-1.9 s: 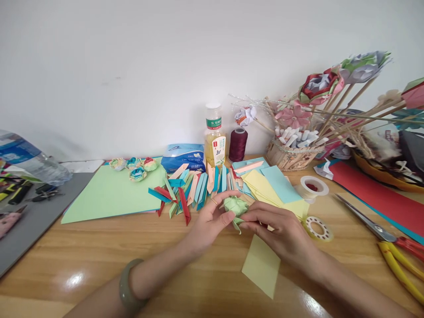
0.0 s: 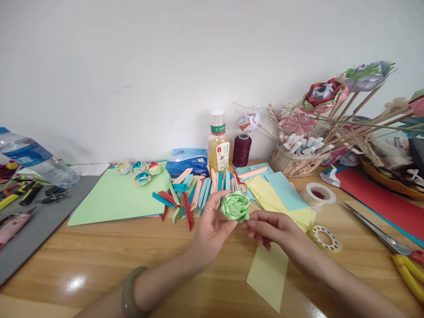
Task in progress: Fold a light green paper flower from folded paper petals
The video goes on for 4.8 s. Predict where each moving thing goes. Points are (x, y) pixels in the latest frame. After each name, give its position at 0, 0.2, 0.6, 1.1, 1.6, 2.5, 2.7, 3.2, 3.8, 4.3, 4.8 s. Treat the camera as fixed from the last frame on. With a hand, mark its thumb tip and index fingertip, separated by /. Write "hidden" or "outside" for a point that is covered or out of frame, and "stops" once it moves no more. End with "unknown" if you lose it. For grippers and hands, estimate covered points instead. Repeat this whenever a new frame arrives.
light green paper flower: (235, 207) (236, 208) (240, 210) (242, 214) (234, 215) (239, 225) (238, 226) (237, 227) (239, 229) (239, 230) (241, 226)
left hand: (238, 219)/(230, 193) (237, 221)/(232, 197) (240, 225)/(232, 192) (239, 222)/(237, 194) (246, 232)/(230, 190) (243, 241)/(247, 208) (242, 243)/(249, 208) (244, 244)/(250, 210) (248, 246)/(254, 217) (244, 242)/(253, 218) (244, 234)/(252, 213)
right hand: (247, 222)/(248, 233) (251, 225)/(246, 229) (258, 210)/(261, 217) (256, 215)/(258, 212) (253, 222)/(249, 211) (256, 230)/(249, 226) (257, 228)/(251, 226) (254, 229)/(248, 230) (255, 233)/(249, 233) (254, 228)/(249, 228) (265, 210)/(262, 215)

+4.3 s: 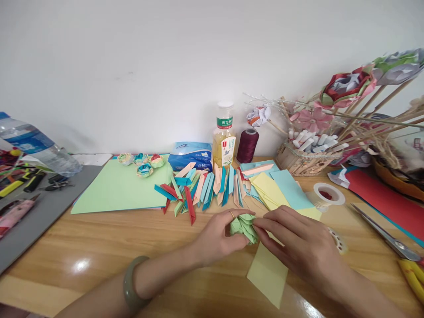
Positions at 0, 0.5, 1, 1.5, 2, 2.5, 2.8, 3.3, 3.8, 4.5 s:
light green paper flower: (244, 228) (246, 224) (246, 220) (247, 222) (246, 221) (245, 223) (247, 225) (244, 217) stops
left hand: (248, 240)/(258, 216) (250, 233)/(257, 211) (250, 239)/(254, 204) (256, 241)/(256, 206) (254, 241)/(254, 204) (248, 238)/(255, 207) (245, 219)/(253, 209) (245, 223)/(242, 207) (248, 231)/(246, 218) (246, 226)/(242, 214)
right hand: (260, 227)/(254, 227) (273, 210)/(269, 215) (267, 223)/(260, 220) (267, 221)/(260, 230) (265, 223)/(256, 220) (262, 219)/(259, 227) (259, 222)/(259, 222) (258, 220)/(257, 230) (260, 222)/(257, 232) (257, 218)/(249, 225)

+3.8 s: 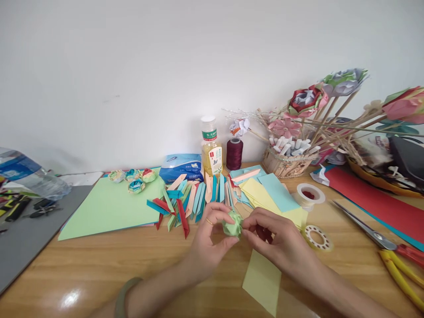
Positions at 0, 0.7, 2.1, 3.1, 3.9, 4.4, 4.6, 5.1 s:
left hand: (237, 238)/(234, 226) (235, 233)/(230, 222) (235, 239)/(235, 230) (237, 239)/(234, 226) (236, 238)/(233, 226) (237, 239)/(234, 227) (237, 240)/(237, 230) (234, 240)/(238, 234)
right hand: (247, 227)/(245, 239) (244, 224)/(238, 232) (248, 232)/(245, 238) (242, 230)/(238, 237) (242, 231)/(239, 236) (246, 230)/(242, 238) (250, 232)/(246, 239) (252, 234)/(247, 240)

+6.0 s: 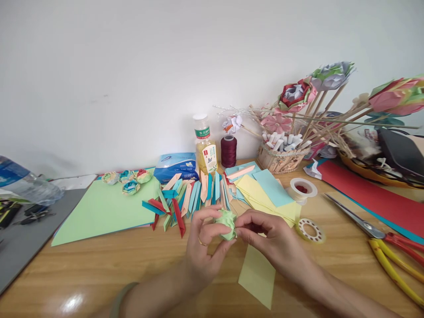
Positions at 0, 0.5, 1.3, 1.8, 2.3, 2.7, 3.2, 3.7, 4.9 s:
light green paper flower: (227, 224) (227, 223) (227, 216) (225, 213) (226, 214) (227, 217) (229, 217) (222, 210) (225, 216)
left hand: (228, 235)/(230, 233) (227, 233)/(229, 231) (226, 227)/(222, 198) (230, 225)/(223, 197) (232, 227)/(225, 198) (231, 229)/(225, 202) (232, 228)/(227, 201) (219, 217)/(212, 189) (228, 229)/(225, 197)
right hand: (236, 228)/(236, 235) (241, 226)/(235, 235) (245, 221)/(239, 230) (242, 220)/(232, 227) (242, 222)/(238, 232) (240, 224)/(237, 233) (240, 225)/(241, 235) (242, 211)/(240, 220) (239, 217)/(238, 222)

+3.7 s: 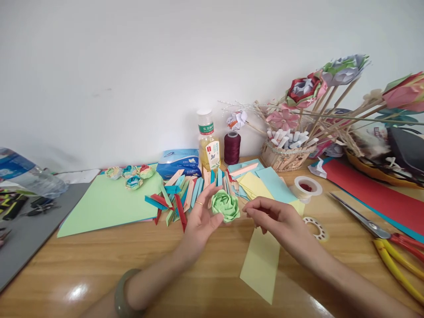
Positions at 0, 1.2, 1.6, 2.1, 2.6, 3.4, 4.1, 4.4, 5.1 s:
light green paper flower: (225, 206) (228, 212) (230, 212) (234, 220) (228, 212) (233, 221) (231, 213) stops
left hand: (222, 213)/(215, 185) (231, 225)/(228, 194) (233, 230)/(229, 195) (230, 214)/(233, 205) (232, 222)/(228, 194) (225, 207)/(237, 200) (228, 220)/(230, 204) (230, 224)/(228, 209) (231, 228)/(231, 213)
right hand: (246, 207)/(243, 216) (242, 214)/(241, 219) (243, 214)/(249, 222) (245, 215)/(251, 223) (245, 217)/(245, 224) (246, 221)/(239, 227) (241, 222)/(244, 230) (239, 218)/(236, 223) (244, 218)/(242, 229)

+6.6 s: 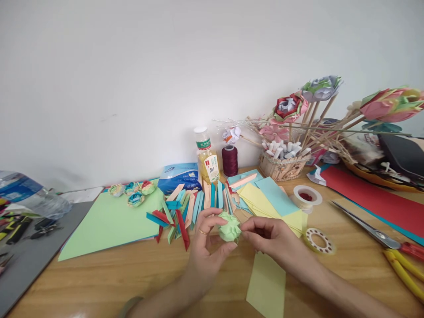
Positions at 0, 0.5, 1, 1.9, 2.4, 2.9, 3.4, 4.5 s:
left hand: (232, 243)/(227, 226) (238, 253)/(235, 234) (233, 246)/(228, 229) (234, 239)/(230, 211) (235, 243)/(230, 215) (234, 241)/(230, 214) (235, 244)/(232, 216) (232, 239)/(230, 212)
right hand: (241, 232)/(238, 237) (252, 232)/(245, 236) (241, 230)/(237, 235) (243, 228)/(245, 239) (241, 230)/(246, 239) (241, 232)/(243, 245) (241, 234)/(246, 247) (242, 234)/(241, 246)

